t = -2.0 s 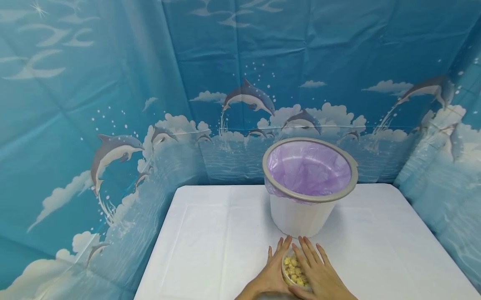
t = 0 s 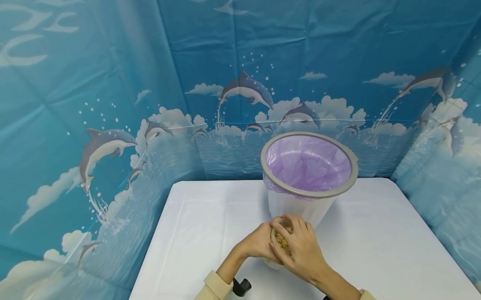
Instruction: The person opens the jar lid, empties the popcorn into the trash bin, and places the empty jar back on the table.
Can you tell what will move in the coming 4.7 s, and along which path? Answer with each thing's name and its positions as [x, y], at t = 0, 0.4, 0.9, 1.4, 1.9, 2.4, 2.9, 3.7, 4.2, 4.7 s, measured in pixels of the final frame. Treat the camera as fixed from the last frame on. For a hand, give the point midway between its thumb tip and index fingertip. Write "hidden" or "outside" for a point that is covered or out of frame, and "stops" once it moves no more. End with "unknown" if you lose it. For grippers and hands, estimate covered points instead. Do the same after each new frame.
clear plastic jar: [279, 245] [283, 244] [277, 239] [278, 238] [283, 238] [276, 243] [266, 237] [266, 236] [264, 237] [253, 217]
clear round jar lid: [283, 239] [288, 237] [282, 233] [282, 231] [288, 232] [311, 238] [342, 243] stops
yellow popcorn: [282, 242] [287, 240] [280, 237] [280, 236] [285, 235] [279, 240] [267, 232] [267, 231] [265, 232] [253, 212]
left hand: [298, 240] [299, 236] [296, 232] [294, 233] [296, 236] [292, 240] [280, 232] [279, 231] [278, 232] [264, 211]
right hand: [277, 233] [283, 231] [281, 235] [279, 236] [284, 229] [305, 240] [336, 241] [349, 221] [354, 142] [342, 147]

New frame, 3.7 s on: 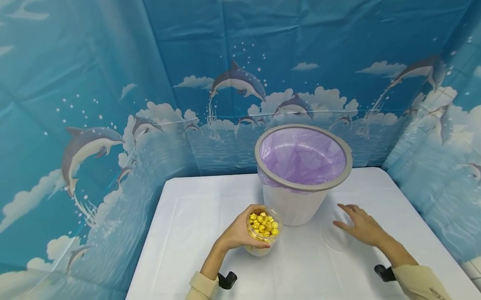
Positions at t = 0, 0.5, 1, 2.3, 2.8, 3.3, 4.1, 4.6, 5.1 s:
clear plastic jar: [262, 232] [259, 232] [248, 213] [257, 122] [262, 118] [264, 116] [268, 113] stops
yellow popcorn: [263, 227] [260, 227] [248, 208] [261, 124] [267, 124] [269, 122] [289, 157] [287, 154] [287, 167]
left hand: [275, 226] [273, 226] [259, 206] [279, 122] [285, 125] [288, 126] [290, 123] [290, 119] [291, 119]
right hand: [343, 212] [347, 134] [335, 139] unknown

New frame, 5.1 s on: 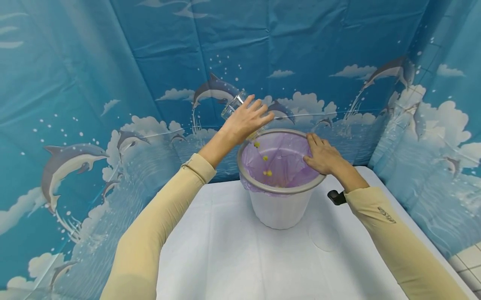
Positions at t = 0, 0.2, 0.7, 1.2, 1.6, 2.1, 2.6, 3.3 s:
clear plastic jar: [244, 117] [247, 116] [253, 117] [260, 118] [261, 120] [237, 121] [203, 153] [237, 232]
yellow popcorn: [267, 171] [271, 176] [278, 185] [278, 185] [278, 185] [278, 185] [278, 185] hidden
left hand: [268, 124] [271, 125] [276, 127] [282, 127] [284, 132] [259, 119] [212, 152] [246, 227]

